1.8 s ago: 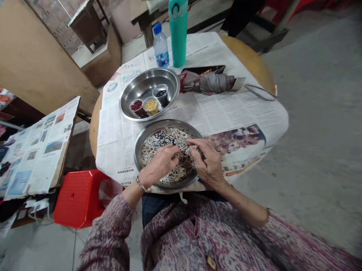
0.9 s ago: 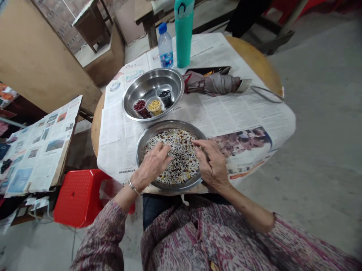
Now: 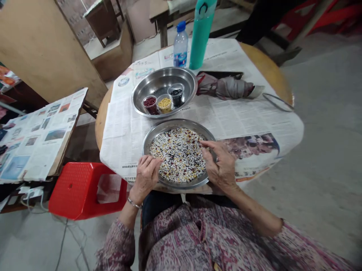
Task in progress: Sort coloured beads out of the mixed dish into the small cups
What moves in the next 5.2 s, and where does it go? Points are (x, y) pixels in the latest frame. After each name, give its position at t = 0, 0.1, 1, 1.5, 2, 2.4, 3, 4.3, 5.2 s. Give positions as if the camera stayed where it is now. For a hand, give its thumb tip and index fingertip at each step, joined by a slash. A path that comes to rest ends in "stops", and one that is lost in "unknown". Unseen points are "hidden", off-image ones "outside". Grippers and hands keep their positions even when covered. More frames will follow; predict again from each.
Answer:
left hand: (159, 163)/(164, 162) (157, 163)/(161, 165) (160, 164)/(160, 172) (158, 163)/(162, 163) (158, 163)/(162, 161) (158, 163)/(161, 161) (156, 162)/(157, 159) stops
right hand: (204, 150)/(198, 143) (201, 151)/(197, 145) (179, 175)/(176, 179) (170, 153)/(168, 145) (183, 177)/(179, 179) (169, 152)/(164, 151) (173, 141)/(173, 140) (174, 158)/(170, 161) (181, 153)/(176, 150)

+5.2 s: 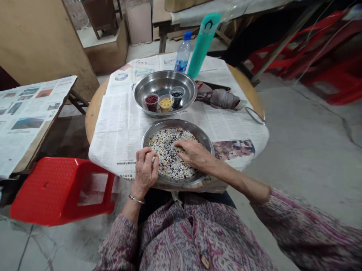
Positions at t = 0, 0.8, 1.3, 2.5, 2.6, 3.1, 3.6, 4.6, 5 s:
right hand: (178, 152)/(172, 149) (171, 149)/(158, 149) (171, 150)/(169, 154) (171, 154)/(159, 155) (164, 159)/(156, 158) (180, 139)/(173, 138) (185, 166)/(184, 170) (180, 146)/(173, 148) (177, 165)/(171, 163)

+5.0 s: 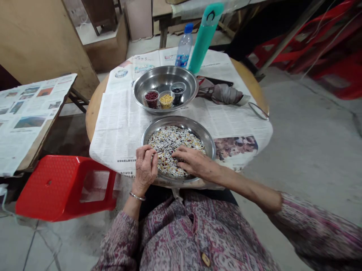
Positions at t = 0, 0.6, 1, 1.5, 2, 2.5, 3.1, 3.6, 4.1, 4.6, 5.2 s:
pile of mixed coloured beads: (176, 151) (174, 151) (176, 151) (175, 151) (174, 151) (175, 151) (173, 147) (173, 143) (173, 149) stops
left hand: (156, 155)/(158, 154) (155, 155)/(158, 154) (154, 155)/(157, 153) (154, 155)/(158, 154) (154, 155)/(157, 154) (153, 156)/(157, 154) (152, 155)/(156, 154) (157, 147)/(158, 139) (188, 132)/(180, 125) (175, 154)/(178, 155) (188, 156)/(190, 147)
right hand: (178, 162)/(171, 160) (177, 148)/(170, 148) (157, 166)/(148, 153) (166, 163)/(160, 144) (165, 151)/(160, 134) (158, 158)/(151, 143) (176, 159)/(174, 159) (187, 145)/(182, 145) (204, 144)/(195, 139) (207, 144)/(198, 141) (206, 144)/(198, 141)

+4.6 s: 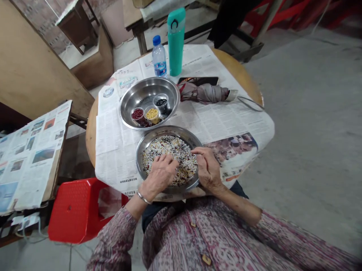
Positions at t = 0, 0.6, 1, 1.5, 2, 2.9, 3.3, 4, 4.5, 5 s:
left hand: (172, 167)/(176, 168) (186, 167)/(186, 158) (155, 163)/(162, 162) (174, 164)/(179, 163) (169, 183)/(169, 183) (177, 164)/(183, 164) (176, 180)/(182, 185) (179, 169)/(185, 165) (156, 154)/(162, 152) (181, 171)/(185, 163)

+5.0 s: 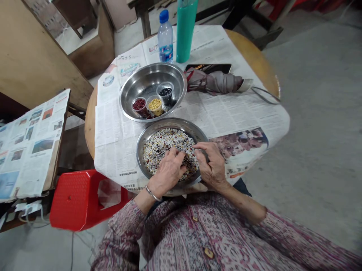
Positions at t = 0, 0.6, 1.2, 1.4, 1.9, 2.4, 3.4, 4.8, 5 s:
left hand: (182, 165)/(187, 158) (167, 154)/(173, 154) (169, 154)/(166, 138) (166, 149)/(165, 139) (173, 154)/(181, 149) (183, 165)/(188, 167) (167, 161)/(172, 161) (163, 167)/(161, 157) (170, 166)/(176, 161)

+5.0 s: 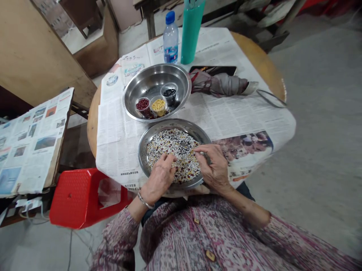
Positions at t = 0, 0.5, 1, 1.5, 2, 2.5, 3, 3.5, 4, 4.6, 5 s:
left hand: (172, 167)/(178, 162) (169, 149)/(165, 137) (190, 175)/(194, 163) (173, 176)/(166, 176) (180, 160)/(187, 146) (190, 175)/(197, 173) (168, 148)/(172, 149) (180, 161)/(185, 157) (157, 149)/(161, 145) (170, 148)/(180, 143) (176, 160)/(178, 152)

